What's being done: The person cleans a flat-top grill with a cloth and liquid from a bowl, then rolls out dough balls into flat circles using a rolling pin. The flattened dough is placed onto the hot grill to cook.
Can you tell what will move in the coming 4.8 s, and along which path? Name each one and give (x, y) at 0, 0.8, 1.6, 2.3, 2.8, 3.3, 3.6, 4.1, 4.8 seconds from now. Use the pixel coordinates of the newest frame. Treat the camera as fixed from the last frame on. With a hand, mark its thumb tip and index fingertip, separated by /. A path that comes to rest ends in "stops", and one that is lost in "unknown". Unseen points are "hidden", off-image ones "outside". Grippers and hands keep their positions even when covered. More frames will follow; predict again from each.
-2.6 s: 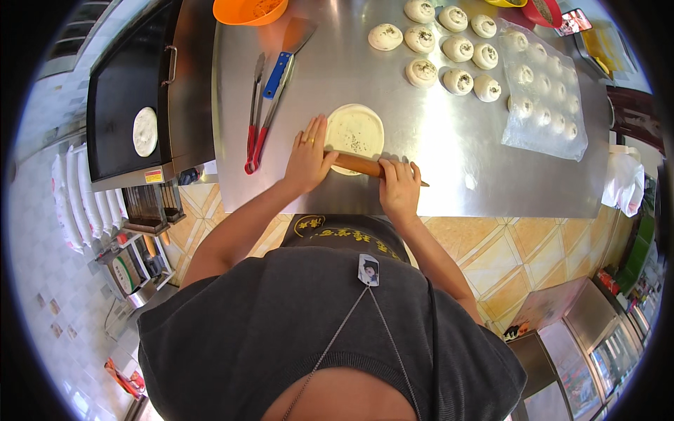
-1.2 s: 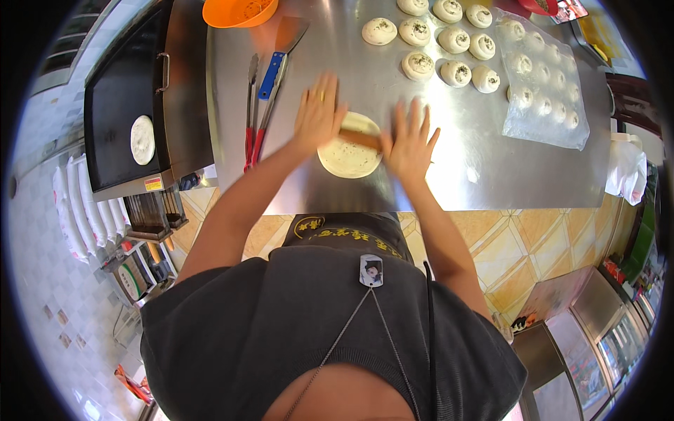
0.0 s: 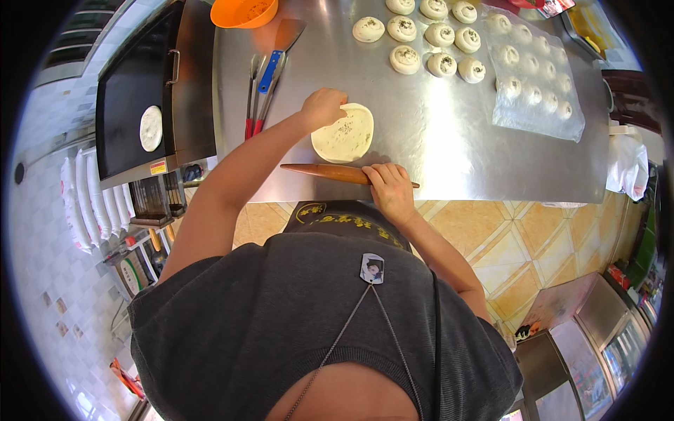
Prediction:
wooden rolling pin: (350, 175) (359, 117) (354, 131) (351, 169) (346, 175) (354, 144) (359, 120) (361, 125) (393, 91)
seasoned dough round: (343, 133) (344, 137) (343, 139) (343, 135) (341, 147) (346, 145) (345, 143) stops
left hand: (345, 117)/(341, 108) (338, 93)/(324, 64) (336, 111)/(326, 80) (344, 121)/(340, 111) (313, 141)/(305, 139) (334, 125)/(321, 95) (334, 93)/(317, 67) (339, 100)/(328, 70) (330, 128)/(324, 120)
right hand: (374, 181)/(368, 168) (382, 106)/(402, 81) (375, 131)/(392, 107) (381, 182)/(379, 167) (378, 190)/(376, 170) (377, 145)/(389, 117) (381, 114)/(397, 88) (389, 129)/(406, 105) (417, 117)/(417, 95)

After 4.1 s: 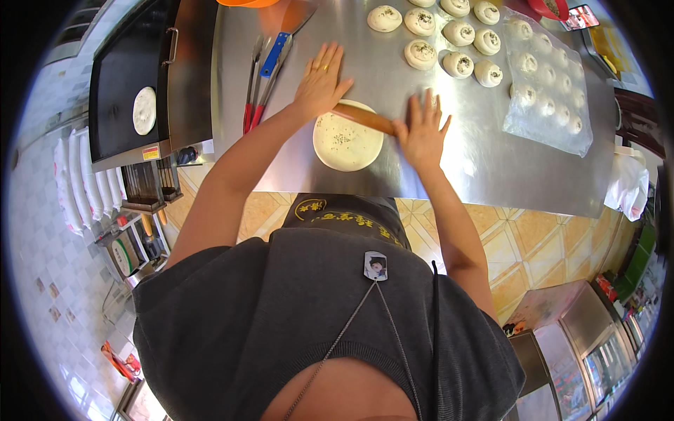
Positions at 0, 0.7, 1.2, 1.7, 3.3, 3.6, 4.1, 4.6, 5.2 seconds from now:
wooden rolling pin: (366, 119) (403, 87) (354, 82) hidden hidden (375, 92) (412, 105) (426, 109) (419, 104)
seasoned dough round: (348, 136) (350, 132) (326, 134) (157, 60) (147, 63) stops
seasoned dough round: (384, 19) (384, 19) (384, 19) (384, 19) (384, 19) (384, 19) (379, 18) (349, 99) (359, 133)
left hand: (345, 91)/(336, 59) (333, 119)/(328, 110) (292, 124)/(294, 120) (162, 95)/(157, 98) (124, 89)/(122, 84) (149, 79)/(147, 73) (383, 36)/(384, 2) (350, 111)/(347, 86) (382, 108)/(367, 78)
right hand: (396, 125)/(416, 102) (425, 115)/(427, 93) (312, 121)/(306, 106) (138, 64)/(143, 52) (254, 43)/(247, 36) (373, 87)/(366, 66) (420, 125)/(409, 104) (425, 128)/(417, 103) (430, 128)/(423, 106)

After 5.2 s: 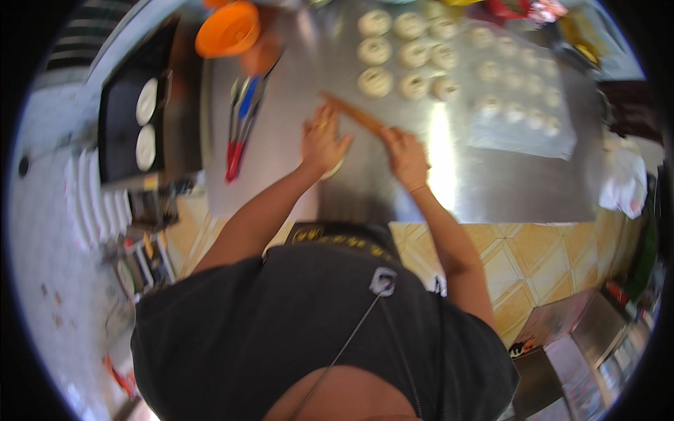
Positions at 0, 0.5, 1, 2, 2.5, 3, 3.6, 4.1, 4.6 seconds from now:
wooden rolling pin: (375, 127) (368, 123) (324, 168) (329, 174) (327, 167) (325, 131) (324, 186) (326, 165) (321, 134)
seasoned dough round: (327, 161) (325, 159) (322, 156) (328, 144) (324, 157) (325, 147) (326, 146) (321, 160) (322, 152)
left hand: (349, 136)/(333, 108) (354, 140)/(337, 110) (314, 145)/(302, 118) (333, 135)/(324, 125) (315, 141)/(306, 120) (320, 96)/(302, 71) (327, 131)/(318, 122) (310, 143)/(297, 120) (313, 99)/(293, 73)
right hand: (396, 150)/(385, 129) (398, 144)/(387, 125) (353, 178)/(343, 158) (361, 177)/(354, 164) (349, 171)/(359, 143) (348, 118)/(369, 91) (355, 191)/(348, 177) (342, 168)/(351, 138) (341, 116)/(358, 89)

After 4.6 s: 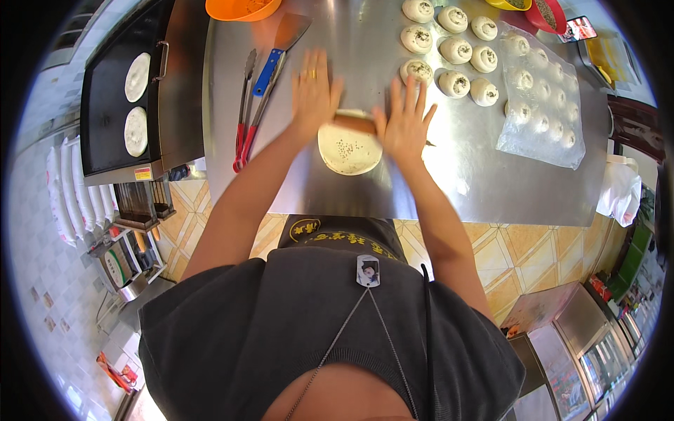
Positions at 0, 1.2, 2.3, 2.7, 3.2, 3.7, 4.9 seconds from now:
wooden rolling pin: (359, 125) (365, 152) (361, 177) (356, 199) (360, 123) (354, 136) (350, 203)
seasoned dough round: (351, 143) (353, 146) (349, 135) (345, 147) (344, 150) (344, 148) (348, 157)
left hand: (342, 82)/(323, 52) (343, 135)/(326, 106) (350, 121)/(342, 108) (338, 128)/(331, 134) (332, 101)/(315, 73) (336, 110)/(324, 78) (352, 134)/(346, 137)
right hand: (374, 106)/(396, 79) (377, 156)/(393, 125) (391, 181)/(387, 171) (387, 206)/(384, 188) (383, 104)/(406, 76) (375, 129)/(394, 101) (380, 207)/(374, 192)

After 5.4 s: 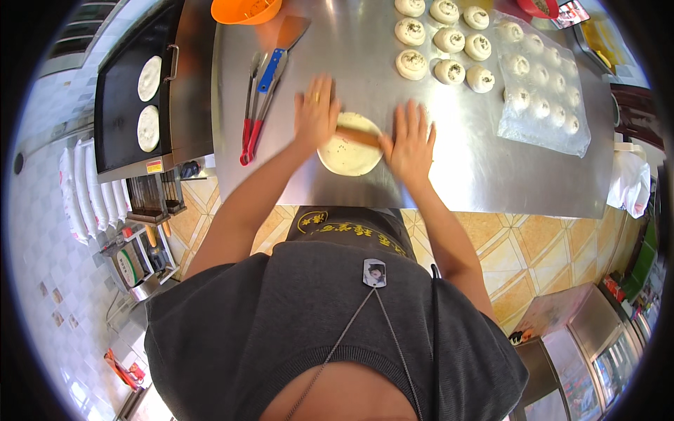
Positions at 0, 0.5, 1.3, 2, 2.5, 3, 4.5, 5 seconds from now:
wooden rolling pin: (359, 137) (364, 123) (363, 158) (392, 101) stops
seasoned dough round: (350, 144) (350, 141) (350, 141) (353, 143) (196, 60) (170, 32) stops
left hand: (339, 105)/(327, 79) (344, 89)/(330, 60) (306, 141)/(296, 112) (336, 130)/(331, 125) (169, 69)/(171, 69) (154, 70)/(155, 65) (162, 48)/(160, 43) (151, 50)/(150, 45)
right hand: (382, 133)/(400, 106) (389, 113)/(407, 87) (390, 173)/(388, 151) (361, 122)/(359, 121) (189, 30)/(189, 43) (169, 20)/(161, 12) (185, 30)/(189, 25) (183, 12)/(188, 9)

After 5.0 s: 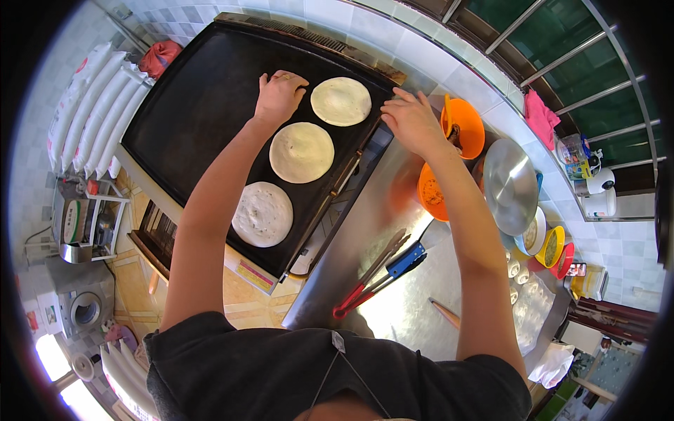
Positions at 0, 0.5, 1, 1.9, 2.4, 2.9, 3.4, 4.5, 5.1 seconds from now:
left hand: (301, 93)/(304, 85) (312, 94)/(321, 88) (321, 87)/(335, 82) (311, 97)/(313, 91) (268, 113)/(268, 109) (309, 101)/(312, 97) (314, 77)/(317, 75) (275, 110)/(270, 109) (375, 160)/(368, 152)
right hand: (384, 117)/(385, 114) (358, 125)/(366, 121) (395, 156)/(395, 145) (338, 140)/(347, 123) (388, 177)/(391, 161) (357, 114)/(364, 100) (371, 113)/(378, 104) (425, 249)/(425, 234) (448, 325)/(461, 312)

